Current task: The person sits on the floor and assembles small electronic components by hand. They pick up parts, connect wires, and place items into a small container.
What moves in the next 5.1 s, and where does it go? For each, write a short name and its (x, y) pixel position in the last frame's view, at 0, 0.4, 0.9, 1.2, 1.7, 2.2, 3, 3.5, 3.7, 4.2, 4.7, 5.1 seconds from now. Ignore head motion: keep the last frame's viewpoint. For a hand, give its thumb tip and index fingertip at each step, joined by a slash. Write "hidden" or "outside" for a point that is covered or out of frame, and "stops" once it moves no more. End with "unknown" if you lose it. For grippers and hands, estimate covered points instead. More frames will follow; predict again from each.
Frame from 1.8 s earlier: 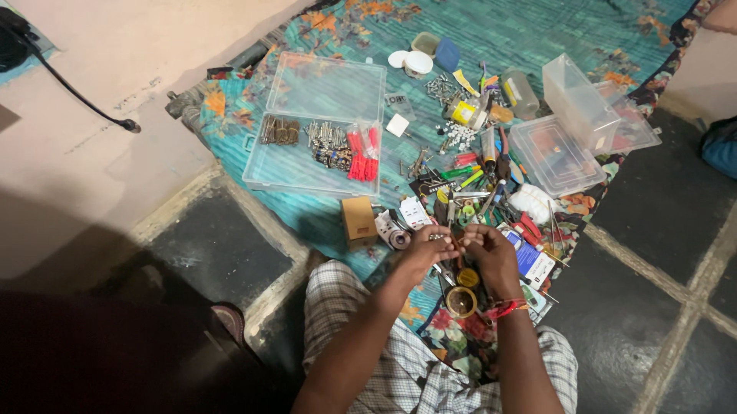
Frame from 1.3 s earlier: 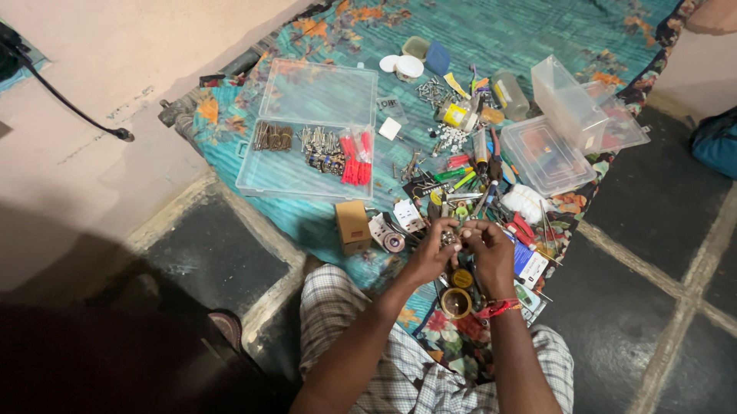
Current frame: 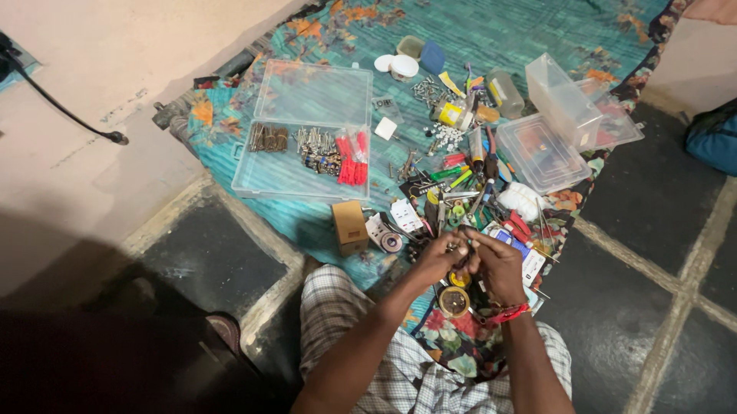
left hand: (469, 247)/(472, 245) (459, 255)/(460, 215) (450, 265)/(462, 216) (450, 270)/(461, 218) (462, 271)/(462, 214) (462, 271)/(467, 214) (462, 262)/(469, 216) (472, 260)/(476, 232) (476, 264)/(481, 237) (476, 265)/(485, 241) (470, 249)/(466, 229) (464, 245)/(463, 224)
right hand: (474, 244)/(467, 231) (456, 259)/(469, 233) (455, 262)/(458, 237) (452, 267)/(454, 242) (454, 263)/(459, 235) (457, 265)/(461, 238) (459, 263)/(463, 239) (478, 255)/(481, 241) (489, 256)/(489, 254) (510, 282)/(504, 291) (498, 256)/(492, 238) (473, 255)/(476, 233)

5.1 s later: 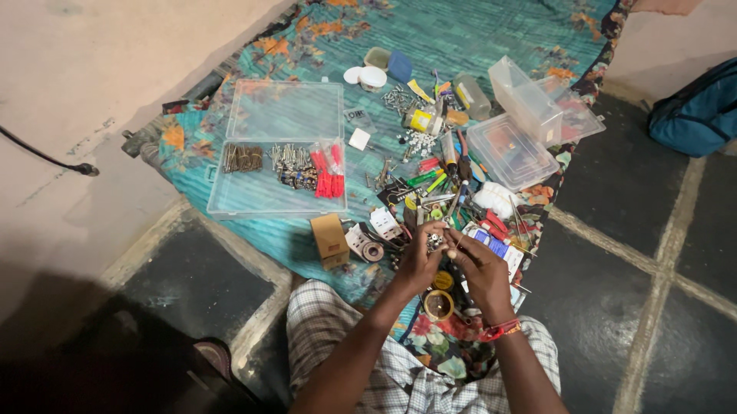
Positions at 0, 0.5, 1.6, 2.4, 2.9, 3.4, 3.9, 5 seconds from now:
bunch of metal screws: (434, 241) (434, 240) (440, 242) (431, 253) (423, 252) (427, 250) (430, 259) (425, 249)
left hand: (443, 245)/(440, 224) (446, 244)/(440, 221) (451, 251)/(453, 237) (423, 229)/(436, 241) (411, 228)/(428, 242) (418, 233)/(434, 242) (424, 236)/(435, 242) (416, 232)/(433, 235)
right hand: (451, 253)/(453, 231) (457, 254)/(454, 226) (454, 247)/(457, 220) (442, 254)/(440, 241) (438, 260)/(436, 249) (429, 261)/(433, 259) (435, 251)/(441, 254) (436, 254)/(440, 249)

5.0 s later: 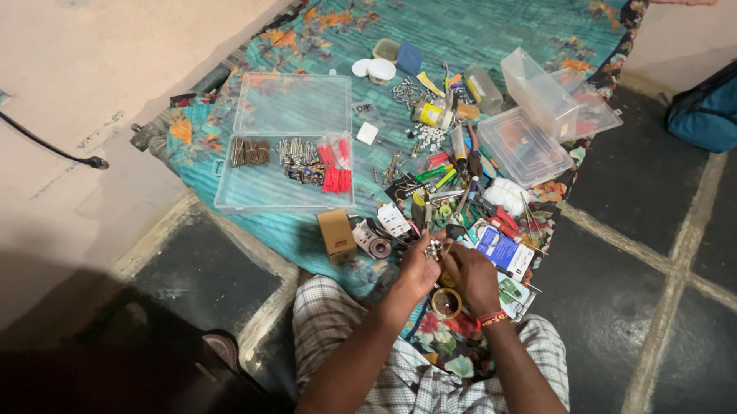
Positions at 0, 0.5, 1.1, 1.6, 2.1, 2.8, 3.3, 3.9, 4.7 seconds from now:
bunch of metal screws: (433, 250) (435, 248) (435, 248) (434, 251) (426, 247) (412, 250) (421, 254) (425, 254) (427, 259)
left hand: (424, 231)/(442, 235) (423, 229)/(443, 232) (423, 231)/(444, 234) (421, 230)/(443, 235) (418, 232)/(425, 234) (406, 237)/(407, 236) (412, 231)/(428, 240) (419, 234)/(433, 243) (423, 233)/(440, 247)
right hand: (444, 256)/(449, 250) (449, 253)/(453, 249) (440, 259)/(449, 261) (439, 263)/(447, 260) (439, 263)/(444, 261) (425, 262)/(429, 260) (430, 265)/(428, 245) (432, 261)/(429, 244) (433, 267)/(433, 260)

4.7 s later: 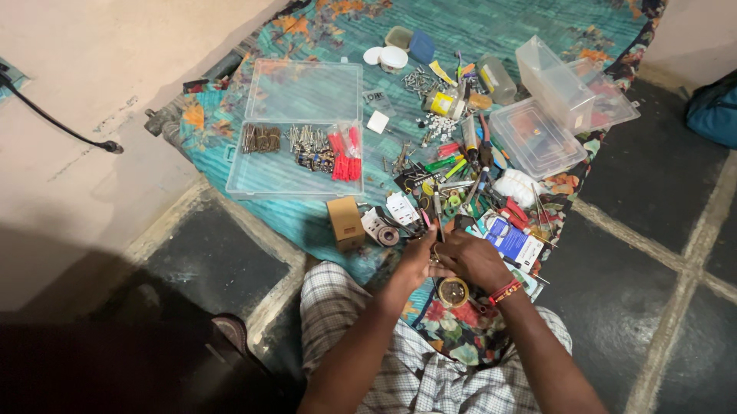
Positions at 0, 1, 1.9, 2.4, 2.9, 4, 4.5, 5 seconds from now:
bunch of metal screws: (434, 253) (435, 258) (430, 256) (432, 257) (434, 253) (439, 243) (443, 246) (448, 248)
thin rubber band: hidden (439, 246) hidden hidden hidden hidden hidden (458, 244)
left hand: (431, 227)/(447, 241) (430, 223)/(441, 241) (427, 230)/(435, 236) (429, 227)/(443, 239) (428, 228)/(440, 238) (424, 222)/(445, 228) (455, 234)/(456, 229) (439, 227)/(452, 230)
right hand: (440, 260)/(440, 253) (442, 256)/(440, 243) (440, 265)/(436, 250) (435, 265)/(440, 256) (441, 254)/(437, 243) (445, 255)/(450, 250) (453, 248)/(458, 245) (454, 256)/(457, 243)

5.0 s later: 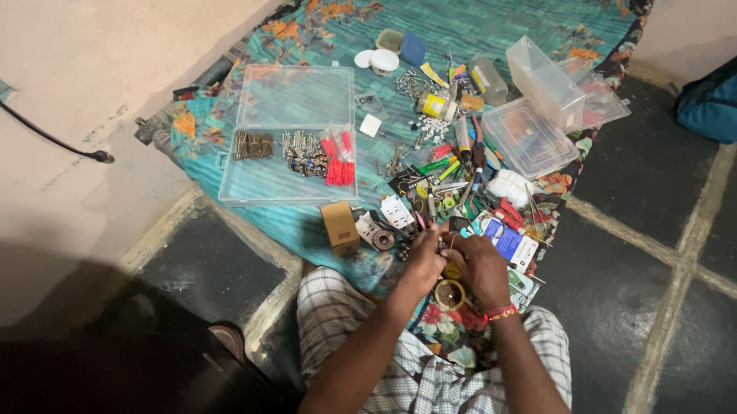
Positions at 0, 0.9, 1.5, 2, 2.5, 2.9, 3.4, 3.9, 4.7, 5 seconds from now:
bunch of metal screws: (442, 246) (444, 255) (446, 258) (447, 256) (452, 261) (456, 254) (453, 249) (455, 244) (457, 255) (457, 257)
left hand: (433, 224)/(445, 227) (437, 226)/(454, 225) (434, 234)/(451, 244) (436, 234)/(457, 243) (459, 238)/(462, 243) (472, 265)/(475, 248) (474, 260)/(462, 214) (480, 251)/(470, 220) (481, 268)/(475, 226) (478, 268)/(478, 235)
right hand: (448, 254)/(451, 240) (447, 259)/(445, 244) (457, 269)/(445, 243) (456, 257)/(449, 241) (459, 247)/(456, 232) (465, 254)/(461, 240) (473, 252)/(473, 240) (494, 243)/(472, 250) (464, 247)/(457, 251) (461, 251)/(454, 251)

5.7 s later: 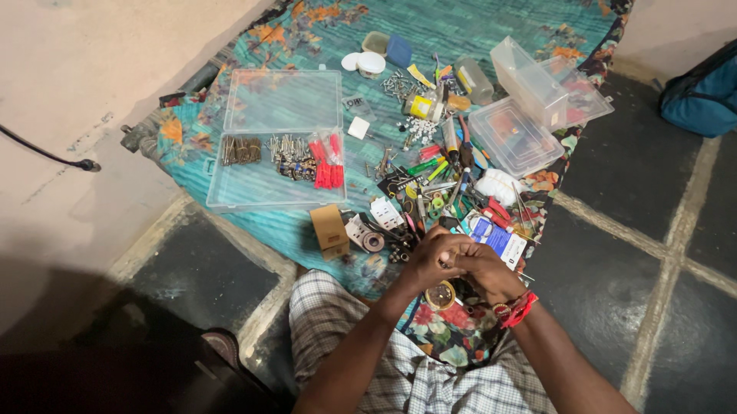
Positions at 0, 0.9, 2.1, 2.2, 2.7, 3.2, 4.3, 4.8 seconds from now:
bunch of metal screws: (444, 261) (439, 246) (411, 230) (415, 232) (425, 242) (426, 244) (435, 245) (440, 250)
left hand: (464, 270)/(467, 239) (465, 257)/(460, 228) (436, 237)/(422, 206) (436, 238)/(424, 204) (432, 246)/(436, 208) (437, 245)/(433, 206) (457, 258)/(442, 210) (442, 254)/(442, 208)
right hand: (448, 255)/(443, 257) (465, 239)/(450, 244) (446, 248)/(443, 248) (447, 245)/(442, 243) (427, 246)/(427, 233) (428, 250)/(424, 238) (443, 256)/(449, 235) (434, 265)/(438, 235)

